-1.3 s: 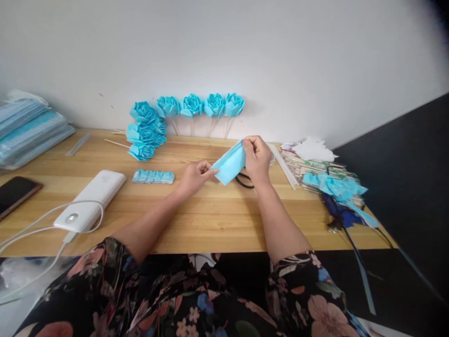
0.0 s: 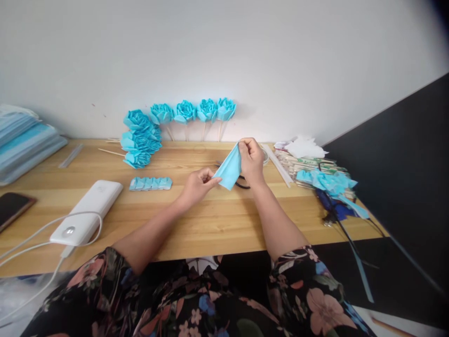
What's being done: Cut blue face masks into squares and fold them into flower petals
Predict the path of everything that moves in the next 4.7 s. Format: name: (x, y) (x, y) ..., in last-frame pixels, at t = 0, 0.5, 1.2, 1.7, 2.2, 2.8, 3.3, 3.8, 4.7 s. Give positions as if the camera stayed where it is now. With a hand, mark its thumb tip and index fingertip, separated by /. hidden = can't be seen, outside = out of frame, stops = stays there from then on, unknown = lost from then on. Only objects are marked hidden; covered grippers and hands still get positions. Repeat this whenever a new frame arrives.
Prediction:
blue pleated mask square: (229, 168) (217, 174) (197, 156) (188, 163) (204, 176) (208, 184) (215, 174) (223, 171) (214, 178)
left hand: (223, 179)/(211, 184) (211, 165)/(211, 162) (187, 149)/(187, 151) (179, 147)/(179, 153) (199, 160)/(199, 166) (208, 166)/(205, 175) (213, 172)/(209, 177) (220, 183)/(211, 189) (207, 160)/(210, 168)
right hand: (241, 142)/(239, 148) (221, 154)/(219, 158) (197, 171)/(197, 167) (192, 183)/(196, 187) (219, 153)/(212, 149) (211, 163)/(208, 165) (222, 154)/(220, 157) (232, 148)/(232, 154) (219, 156)/(217, 161)

